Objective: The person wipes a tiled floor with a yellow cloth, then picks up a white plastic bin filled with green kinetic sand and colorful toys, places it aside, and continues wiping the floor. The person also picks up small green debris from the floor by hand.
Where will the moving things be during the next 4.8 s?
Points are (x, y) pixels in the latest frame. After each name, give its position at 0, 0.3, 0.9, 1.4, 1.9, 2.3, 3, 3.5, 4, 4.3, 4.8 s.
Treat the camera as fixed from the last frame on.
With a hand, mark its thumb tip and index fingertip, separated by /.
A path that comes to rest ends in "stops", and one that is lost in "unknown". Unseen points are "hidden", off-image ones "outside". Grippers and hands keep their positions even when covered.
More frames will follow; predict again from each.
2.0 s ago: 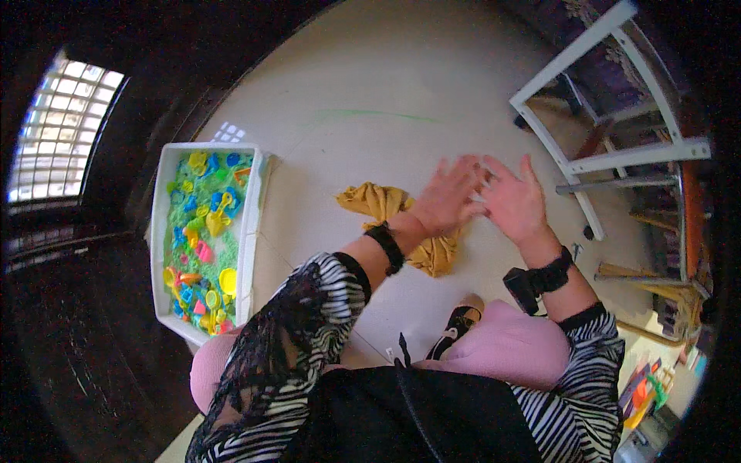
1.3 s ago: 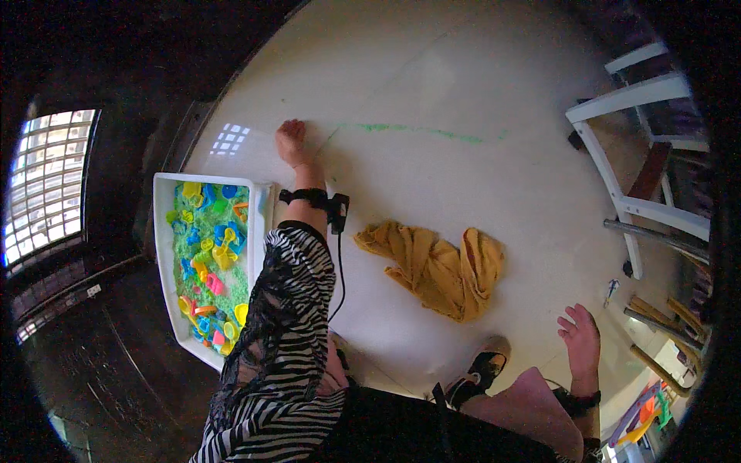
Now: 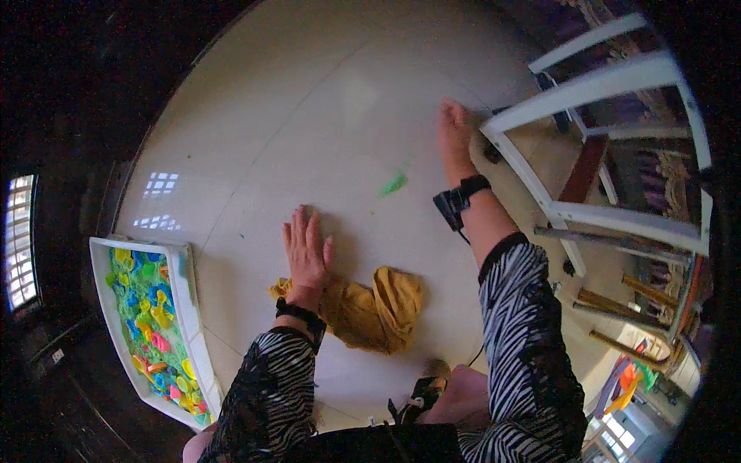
left hand: (330, 238)/(316, 215) (333, 241)/(319, 219) (330, 233)/(320, 213) (333, 236)/(321, 217) (333, 232)/(322, 213) (239, 209)/(223, 200) (314, 218)/(305, 197) (361, 246)/(338, 221) (356, 258)/(342, 232) (405, 285)/(411, 264) (367, 181)/(363, 166)
right hand: (443, 111)/(443, 107) (438, 79)/(434, 78) (403, 146)/(385, 150) (420, 88)/(404, 90) (423, 154)/(413, 149) (424, 206)/(426, 189) (421, 205)/(423, 192) (419, 203)/(422, 193) (417, 202)/(420, 193) (444, 181)/(439, 178) (431, 171)/(426, 164)

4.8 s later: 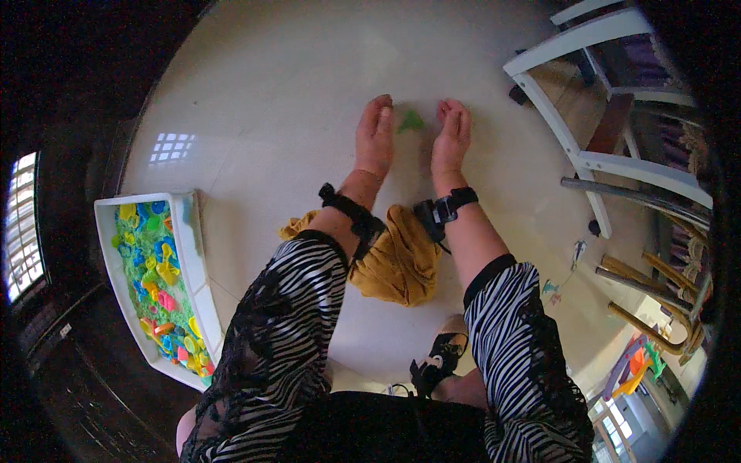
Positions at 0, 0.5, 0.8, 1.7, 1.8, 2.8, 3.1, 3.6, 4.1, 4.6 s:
loose green sand: (411, 122) (411, 122) (416, 116) (142, 244) (154, 236) (402, 134) stops
left hand: (386, 116)/(381, 102) (395, 143)/(397, 125) (403, 112)/(403, 94) (134, 278)/(122, 242) (133, 263)/(121, 249) (327, 137)/(329, 123) (384, 133)/(389, 117) (363, 141)/(376, 120) (142, 253)/(126, 248) (352, 215)/(343, 189)
right hand: (454, 108)/(448, 102) (462, 97)/(451, 93) (438, 104)/(429, 97) (145, 215)/(127, 221) (139, 247)/(132, 238) (403, 102)/(390, 109) (442, 117)/(429, 111) (419, 135)/(403, 124) (129, 279)/(123, 267) (424, 124)/(419, 119)

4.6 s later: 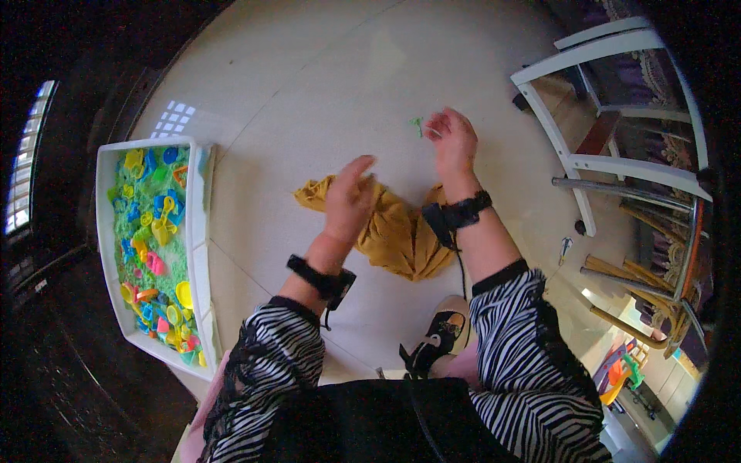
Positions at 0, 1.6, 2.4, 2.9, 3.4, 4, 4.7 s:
left hand: (371, 182)/(366, 157) (182, 129)/(184, 130) (283, 130)/(281, 115) (426, 146)/(410, 109) (416, 123)/(418, 113) (288, 92)/(291, 87) (349, 127)/(353, 113)
right hand: (443, 112)/(438, 108) (452, 143)/(454, 140) (445, 146)/(452, 140) stops

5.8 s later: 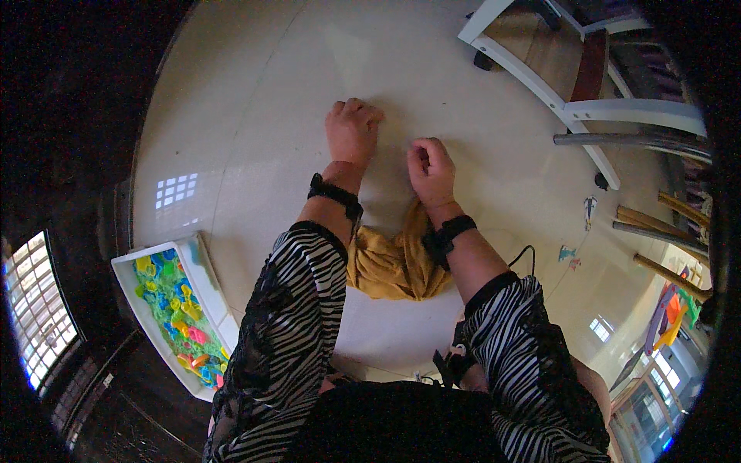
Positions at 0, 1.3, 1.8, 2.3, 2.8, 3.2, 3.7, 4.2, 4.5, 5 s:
yellow cloth: (388, 264) (388, 264) (388, 264) (388, 264) (388, 264) (388, 264) (388, 264) (361, 264) (328, 245) (340, 230)
loose green sand: (368, 124) (368, 124) (381, 109) hidden hidden hidden hidden hidden hidden hidden
left hand: (376, 120)/(377, 115) (231, 181)/(226, 167) (387, 136)/(368, 98) (384, 117)/(382, 105) (352, 104)/(351, 99) (145, 252)/(141, 251) (187, 266)/(170, 252) (280, 267)/(268, 252) (274, 263)/(260, 251) (293, 266)/(277, 254)
right hand: (412, 150)/(415, 143) (413, 147)/(416, 138) (409, 152)/(412, 144) (408, 150)/(411, 145) (408, 153)/(411, 143) (409, 149)/(411, 142) (386, 215)/(377, 197) (321, 299)/(297, 289) (286, 256)/(269, 241) (297, 233)/(284, 213)

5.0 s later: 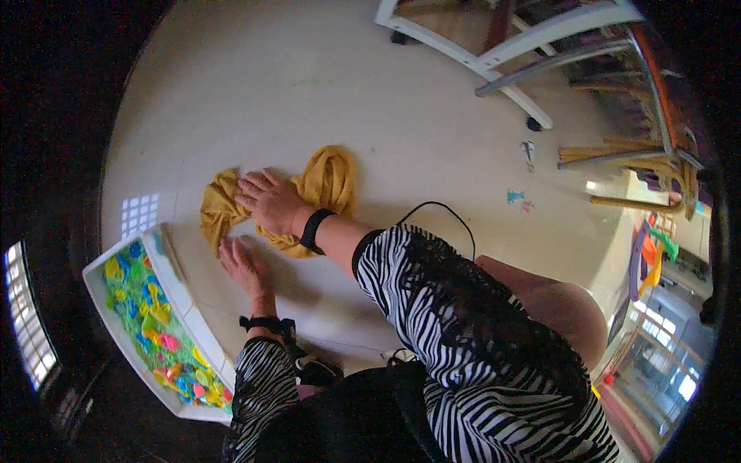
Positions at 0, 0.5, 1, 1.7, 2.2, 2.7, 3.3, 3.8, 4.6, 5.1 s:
yellow cloth: (289, 199) (329, 161) (336, 241) (323, 236) (259, 144) (251, 38) (368, 209) (404, 326) (373, 177) (488, 202)
left hand: (252, 249)/(236, 238) (252, 253)/(236, 241) (224, 241)/(215, 232) (211, 259)/(205, 253) (225, 262)/(214, 258) (227, 259)/(217, 253) (360, 203)/(332, 131) (335, 336)/(356, 306) (365, 227)/(378, 206) (424, 225)/(441, 212)
right hand: (252, 212)/(239, 196) (317, 145)/(309, 131) (331, 276)/(324, 276) (330, 296)/(319, 298) (239, 171)/(226, 172) outside outside (438, 298)/(431, 278) (377, 150)/(378, 140) (556, 185)/(553, 171)

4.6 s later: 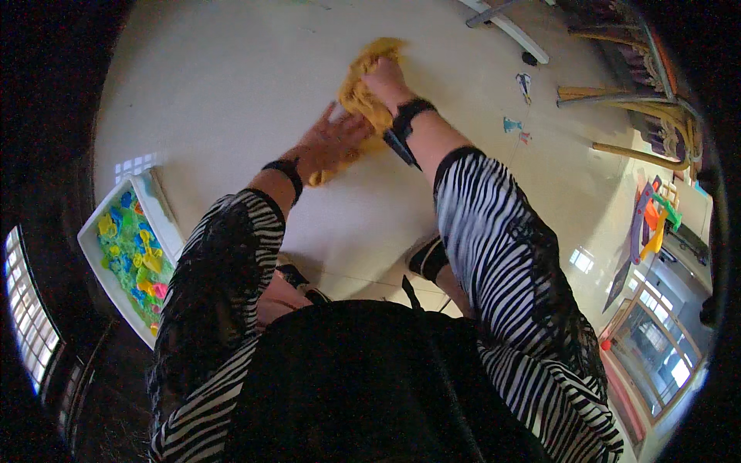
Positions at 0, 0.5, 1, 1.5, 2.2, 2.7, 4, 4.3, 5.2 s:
yellow cloth: (361, 102) (480, 114) (501, 214) (456, 129) (534, 121) (496, 120) (471, 149) (402, 78) (464, 90)
dark blue and white paper figure cutout: (523, 87) (523, 87) (523, 87) (477, 36) outside stops
left hand: (355, 152)/(368, 131) (413, 137)/(431, 123) (474, 228)/(483, 223) (427, 186)/(424, 183) (471, 153)/(474, 148) (471, 177)/(468, 176) (456, 175)/(464, 162) (386, 104)/(394, 86) (446, 116)/(456, 98)
right hand: (365, 78)/(367, 69) (555, 107)/(551, 95) (525, 211)/(532, 222) (445, 76)/(459, 62) (576, 88)/(572, 81) (510, 87)/(518, 76) (485, 151)/(495, 134) (421, 70)/(416, 57) (501, 74)/(513, 59)

